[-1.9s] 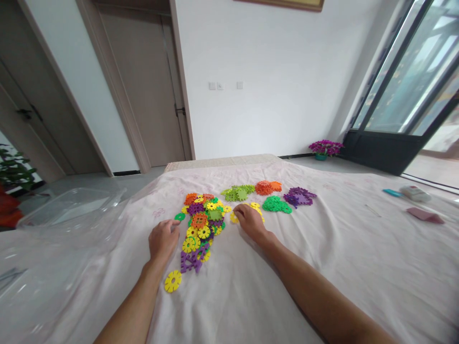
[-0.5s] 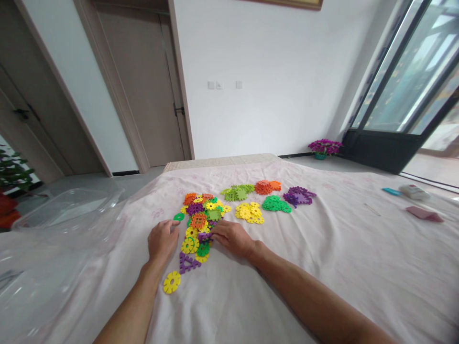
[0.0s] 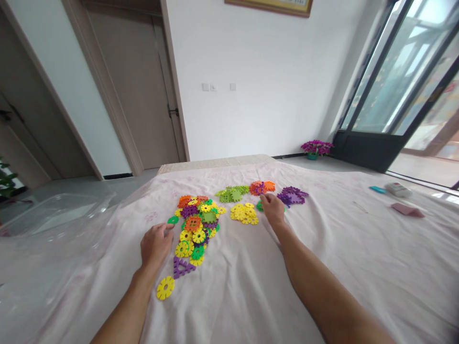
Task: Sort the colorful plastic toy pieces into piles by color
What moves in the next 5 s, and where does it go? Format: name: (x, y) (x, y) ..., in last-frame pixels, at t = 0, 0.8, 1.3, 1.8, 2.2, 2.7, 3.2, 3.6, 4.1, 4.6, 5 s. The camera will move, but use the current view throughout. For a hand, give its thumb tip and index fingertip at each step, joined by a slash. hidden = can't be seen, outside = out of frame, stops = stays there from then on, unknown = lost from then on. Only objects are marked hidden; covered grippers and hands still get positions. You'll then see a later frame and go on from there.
purple triangle piece: (181, 268) (181, 268) (182, 268) (183, 261) (236, 196) (275, 196) hidden hidden hidden hidden hidden
large yellow flower disc: (166, 288) (166, 288) (166, 288) (166, 288) (166, 288) (166, 288) (166, 288) (163, 293) (201, 242) (223, 210) (223, 210)
right hand: (262, 195)/(261, 200) (236, 210)/(231, 207) (187, 288)/(185, 266) (195, 258)/(198, 258) (242, 200)/(241, 206) (269, 197)/(273, 194) (209, 238)/(202, 239) (176, 306)/(159, 295) (173, 306)/(172, 299) (227, 211)/(224, 211) (225, 214)/(223, 216)

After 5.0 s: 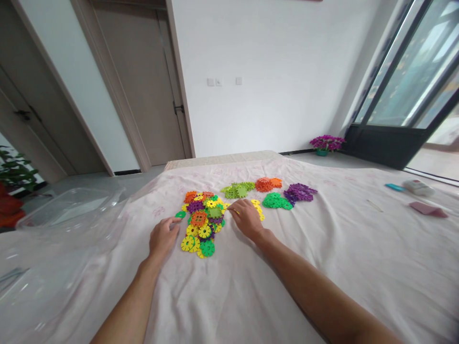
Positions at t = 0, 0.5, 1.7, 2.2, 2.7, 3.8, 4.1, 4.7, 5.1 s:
small yellow flower disc: hidden hidden (218, 228) (218, 229) (218, 230) (249, 200) hidden hidden hidden
right hand: (230, 210)/(228, 212) (206, 242)/(207, 234) (241, 205)/(245, 214) (219, 235)/(216, 229) (217, 234)/(219, 236) (251, 197)/(249, 203) (227, 216)/(225, 216) (220, 229)/(214, 220) (221, 226)/(217, 214)

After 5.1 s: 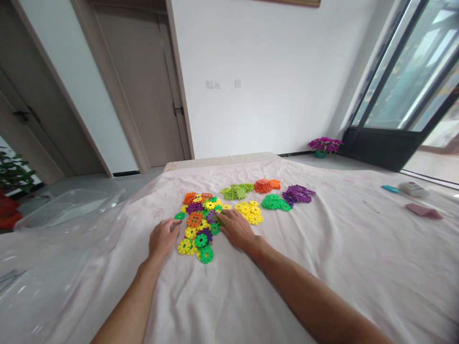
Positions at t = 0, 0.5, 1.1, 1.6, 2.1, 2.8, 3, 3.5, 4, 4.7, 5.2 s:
lime green square piece: (217, 216) (225, 217) (227, 199) stops
purple square frame piece: (212, 218) (212, 218) (212, 218) (212, 218) (214, 219) (225, 203) (247, 192) (291, 194) (295, 195) hidden hidden
right hand: (221, 227)/(216, 216) (229, 208)/(230, 218) (232, 209)/(229, 205) (216, 225)/(209, 218) (217, 222)/(217, 211) (232, 206)/(233, 206) (251, 196)/(252, 194) (288, 199)/(292, 191) (283, 195)/(283, 194) (247, 204)/(243, 203) (220, 235)/(221, 226)

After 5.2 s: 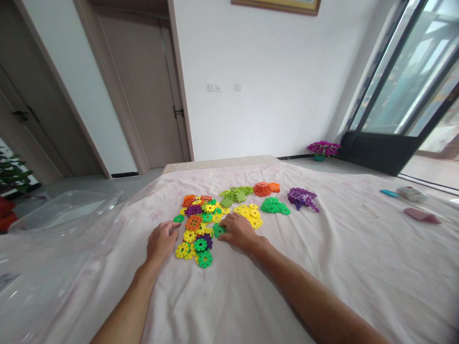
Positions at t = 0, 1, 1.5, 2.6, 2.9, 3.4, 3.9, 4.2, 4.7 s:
green flower disc: (219, 228) (273, 201) hidden hidden hidden hidden hidden hidden hidden
green flower disc: (219, 234) (219, 234) (219, 228) (272, 200) (276, 201) hidden hidden hidden hidden
dark purple square piece: (207, 241) (207, 241) (207, 241) (207, 241) (207, 241) (207, 241) (207, 240) (210, 231) (216, 223)
green flower disc: (200, 245) (200, 245) (200, 245) (200, 245) (200, 245) (200, 245) (201, 243) (205, 234) (214, 227)
right hand: (219, 238)/(221, 229) (271, 200)/(267, 196) (218, 233)/(220, 227) (271, 197)/(269, 201) (273, 199)/(269, 195) (220, 231)/(213, 228) (209, 254)/(206, 234) (213, 242)/(210, 224) (221, 227)/(215, 217)

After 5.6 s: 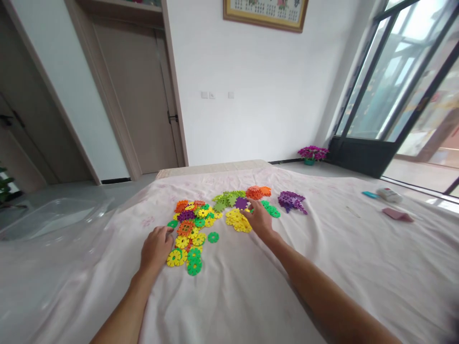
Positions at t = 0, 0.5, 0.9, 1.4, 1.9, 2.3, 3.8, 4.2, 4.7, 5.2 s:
dark purple square piece: (242, 204) (264, 202) (283, 200) stops
green flower disc: (213, 237) (213, 237) (213, 237) (215, 238) (218, 236) (221, 229) hidden hidden hidden hidden
yellow flower disc: (199, 239) (199, 239) (199, 239) (199, 239) (199, 239) (199, 239) (199, 239) (203, 243) (206, 239) (217, 228)

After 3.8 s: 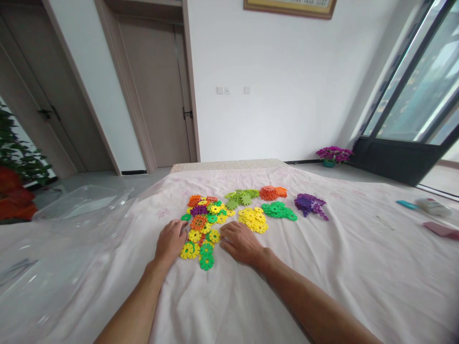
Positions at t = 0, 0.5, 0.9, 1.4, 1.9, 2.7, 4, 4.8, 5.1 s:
yellow flower disc: (213, 236) (216, 240) (219, 235) (231, 226) (264, 205) hidden (282, 210) stops
right hand: (221, 244)/(219, 240) (216, 248)/(218, 240) (222, 237)/(221, 238) (234, 227)/(229, 225) (267, 208)/(264, 203) (268, 213)/(263, 207) (237, 226)/(232, 223) (217, 250)/(216, 234) (217, 245)/(219, 240)

